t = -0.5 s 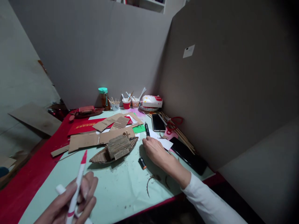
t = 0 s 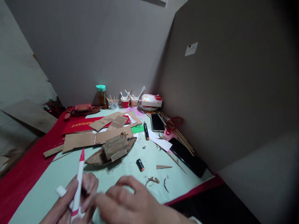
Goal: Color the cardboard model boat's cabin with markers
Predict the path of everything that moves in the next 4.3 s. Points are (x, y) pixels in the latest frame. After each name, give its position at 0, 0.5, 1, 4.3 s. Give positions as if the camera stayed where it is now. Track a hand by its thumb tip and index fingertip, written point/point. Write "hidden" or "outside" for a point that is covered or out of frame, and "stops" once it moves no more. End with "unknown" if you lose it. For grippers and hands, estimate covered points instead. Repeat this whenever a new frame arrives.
white marker with red tip: hidden (119, 164) (190, 144) (138, 150)
white marker with magenta band: hidden hidden (151, 160) (144, 132)
right hand: (102, 202)/(95, 203) (115, 199)/(105, 201) (187, 172)/(184, 161) (131, 151)/(135, 147)

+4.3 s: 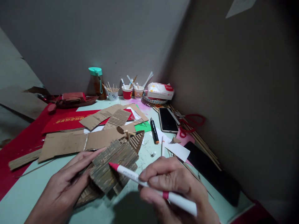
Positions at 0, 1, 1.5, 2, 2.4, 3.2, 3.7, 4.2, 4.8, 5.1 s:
white marker with red tip: (153, 189) (123, 198) (153, 195) (157, 188) (162, 171) (159, 189) (161, 174) (169, 175) stops
left hand: (97, 165)/(102, 154) (94, 165)/(102, 153) (94, 166)/(103, 156) (95, 165)/(104, 152) (93, 166)/(104, 152) (94, 168)/(102, 154) (98, 167)/(106, 164) (96, 174)/(101, 165) (94, 173)/(101, 167) (94, 173)/(99, 164)
right hand: (139, 186)/(148, 186) (125, 210)/outside (140, 192)/(147, 194) (145, 183)/(147, 189) (154, 169)/(155, 175) (151, 179)/(154, 186) (152, 173)/(147, 170) (158, 168)/(162, 175) (157, 168)/(159, 178) (156, 170)/(158, 177)

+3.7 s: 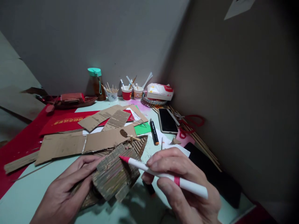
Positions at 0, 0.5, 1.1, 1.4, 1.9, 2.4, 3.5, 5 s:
white marker with red tip: (163, 177) (170, 178) (169, 179) (170, 180) (159, 201) (175, 173) (173, 174) (159, 190)
left hand: (97, 170)/(106, 166) (96, 177)/(101, 168) (93, 176)/(100, 169) (93, 175)/(98, 166) (93, 177)/(100, 169) (91, 175)/(101, 164) (92, 175)/(102, 163) (94, 175)/(106, 162)
right hand: (153, 176)/(148, 173) (159, 170)/(163, 178) (158, 170)/(161, 181) (157, 173)/(160, 181) (139, 200)/(148, 199) (162, 168)/(164, 176) (159, 168)/(163, 178) (146, 183)/(149, 186)

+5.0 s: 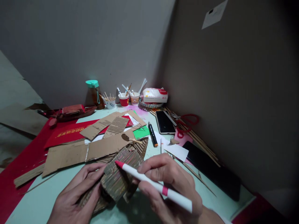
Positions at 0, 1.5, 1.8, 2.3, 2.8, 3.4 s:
white marker with red tip: (153, 185) (151, 191) (151, 193) (155, 180) (151, 191) (153, 194)
left hand: (97, 181)/(108, 168) (103, 180)/(113, 167) (103, 179)/(113, 166) (104, 180)/(114, 163) (105, 178)/(115, 167) (104, 179)/(112, 167)
right hand: (142, 181)/(144, 182) (140, 188)/(142, 190) (139, 190)/(142, 189) (143, 181)/(143, 182) (141, 186)/(142, 188) (139, 191)/(145, 194)

